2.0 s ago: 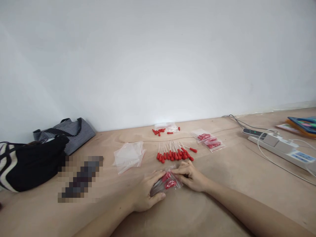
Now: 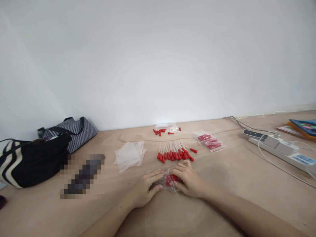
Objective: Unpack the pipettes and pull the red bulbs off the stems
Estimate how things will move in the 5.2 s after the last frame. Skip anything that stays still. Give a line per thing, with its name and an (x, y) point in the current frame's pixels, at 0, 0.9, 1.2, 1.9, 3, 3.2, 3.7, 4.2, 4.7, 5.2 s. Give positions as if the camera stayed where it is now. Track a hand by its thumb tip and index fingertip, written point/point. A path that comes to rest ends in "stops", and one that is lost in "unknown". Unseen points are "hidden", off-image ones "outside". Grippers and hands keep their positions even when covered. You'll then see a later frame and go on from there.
clear zip bag: (163, 182) (162, 179) (162, 179) (163, 179) (162, 178) (162, 179) (162, 179) (162, 180) (161, 175) (159, 177)
small bunch of red-bulb pipettes: (170, 178) (200, 144) (196, 146) (194, 148) (192, 152) stops
small bunch of red-bulb pipettes: (167, 184) (165, 179) (165, 179) (166, 179) (165, 179) (165, 179) (167, 180) (169, 180) (190, 161) (200, 146)
left hand: (162, 187)/(167, 174) (158, 183)/(164, 172) (158, 183)/(163, 172) (158, 184)/(163, 172) (158, 185)/(162, 172) (158, 184)/(163, 172) (159, 186)/(164, 172) (160, 190)/(164, 172) (158, 184)/(162, 170) (159, 189)/(164, 179)
right hand: (173, 183)/(168, 178) (199, 145)/(198, 142) (196, 147)/(195, 144) (193, 150)/(192, 147) (191, 155)/(190, 155) (175, 181)/(173, 180) (171, 185)/(169, 183) (171, 188)/(169, 181) (192, 163)/(187, 163) (199, 148)/(198, 146)

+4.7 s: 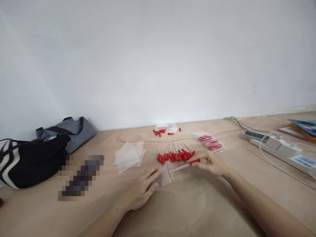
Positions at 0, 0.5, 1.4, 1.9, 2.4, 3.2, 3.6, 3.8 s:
clear zip bag: (160, 176) (158, 179) (128, 155) stops
clear zip bag: (203, 138) (203, 138) (203, 138) (202, 137) (203, 133) (168, 183) (168, 186) (166, 189)
small bunch of red-bulb pipettes: (190, 163) (201, 147) (198, 152) stops
left hand: (157, 186)/(162, 171) (159, 191)/(164, 181) (137, 162)/(138, 155) (133, 160)/(135, 153) (133, 159)/(134, 151) (167, 196)/(166, 171) (168, 178)/(173, 171) (170, 173)/(179, 168)
right hand: (193, 165)/(188, 164) (200, 149)/(198, 147) (196, 151)/(195, 151) (200, 140)/(206, 138) (205, 129)/(207, 126) (178, 173)/(181, 172) (176, 178)/(179, 180) (179, 177)/(178, 180)

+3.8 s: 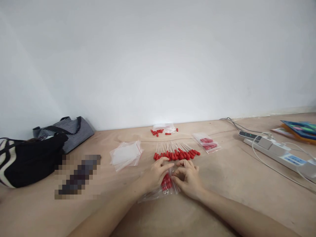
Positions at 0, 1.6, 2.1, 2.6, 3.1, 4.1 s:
clear zip bag: (160, 186) (156, 192) (160, 189) stops
left hand: (166, 172)/(175, 167) (166, 175)/(165, 180) (163, 204)/(169, 179) (160, 193)/(163, 170) (161, 199)/(164, 171) (161, 199)/(164, 173)
right hand: (174, 176)/(174, 179) (172, 180)/(173, 184) (176, 183)/(170, 188) (166, 182)/(162, 173) (166, 195)/(168, 185) (171, 185)/(171, 185)

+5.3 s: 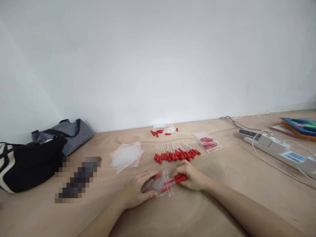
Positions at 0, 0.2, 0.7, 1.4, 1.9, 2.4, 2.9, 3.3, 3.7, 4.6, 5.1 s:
clear zip bag: (158, 186) (158, 185) (156, 186) (155, 187) (157, 187) (157, 185) (157, 186) (157, 186) (157, 185) (154, 180) (141, 173)
small bunch of red-bulb pipettes: (176, 180) (177, 176) (184, 141) (167, 152) (167, 154) hidden hidden hidden hidden hidden hidden
small bunch of red-bulb pipettes: (162, 190) (162, 189) (161, 187) (160, 188) (164, 188) (164, 186) (165, 186) (171, 183) (171, 180) (182, 161) (167, 152)
right hand: (179, 182)/(173, 181) (175, 184)/(168, 177) (183, 142)/(183, 140) (160, 157)/(160, 157) (168, 190)/(165, 183) (163, 193)/(161, 180) (164, 193)/(165, 183) (171, 189)/(168, 183) (170, 189)/(172, 181) (181, 162)/(188, 170) (163, 149)/(164, 150)

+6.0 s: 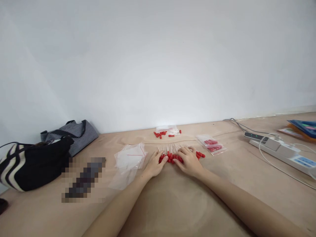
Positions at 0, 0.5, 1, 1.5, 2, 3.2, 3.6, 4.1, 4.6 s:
clear zip bag: (209, 142) (209, 142) (209, 142) (208, 141) (209, 143) (168, 179) stops
left hand: (166, 156)/(165, 152) (171, 166)/(168, 152) (172, 159)/(170, 149) (170, 160)/(166, 150) (163, 167)/(163, 158) (182, 188)/(180, 171) (178, 176)/(181, 167) (177, 168)/(182, 173) (174, 168)/(180, 172)
right hand: (176, 158)/(175, 157) (188, 166)/(188, 148) (179, 157)/(182, 144) (202, 143)/(206, 140) (211, 139)/(206, 136) (185, 173)/(182, 174) (184, 172)/(184, 176) (185, 171)/(182, 175) (181, 170)/(181, 174)

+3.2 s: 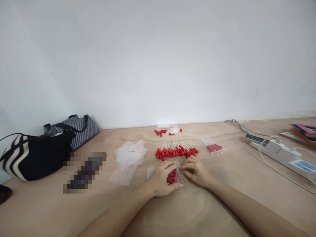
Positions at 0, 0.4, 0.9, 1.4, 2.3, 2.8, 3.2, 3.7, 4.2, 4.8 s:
small bunch of red-bulb pipettes: (171, 173) (171, 172) (171, 173) (171, 173) (169, 171) (170, 171) (171, 171) (172, 170) (194, 155) (198, 148)
left hand: (180, 186)/(179, 169) (176, 174)/(180, 165) (176, 166)/(180, 171) (173, 165)/(178, 170) (169, 181)/(173, 166) (169, 181)/(170, 162) (168, 180)/(169, 163) (168, 181)/(170, 163) (167, 178)/(169, 163) (167, 178)/(168, 163)
right hand: (184, 172)/(181, 172) (183, 170)/(182, 174) (184, 169)/(181, 173) (180, 168)/(180, 172) (179, 172)/(174, 174) (173, 182)/(174, 172) (172, 180)/(174, 174) (173, 172)/(169, 169) (197, 156)/(194, 153) (194, 148)/(195, 147)

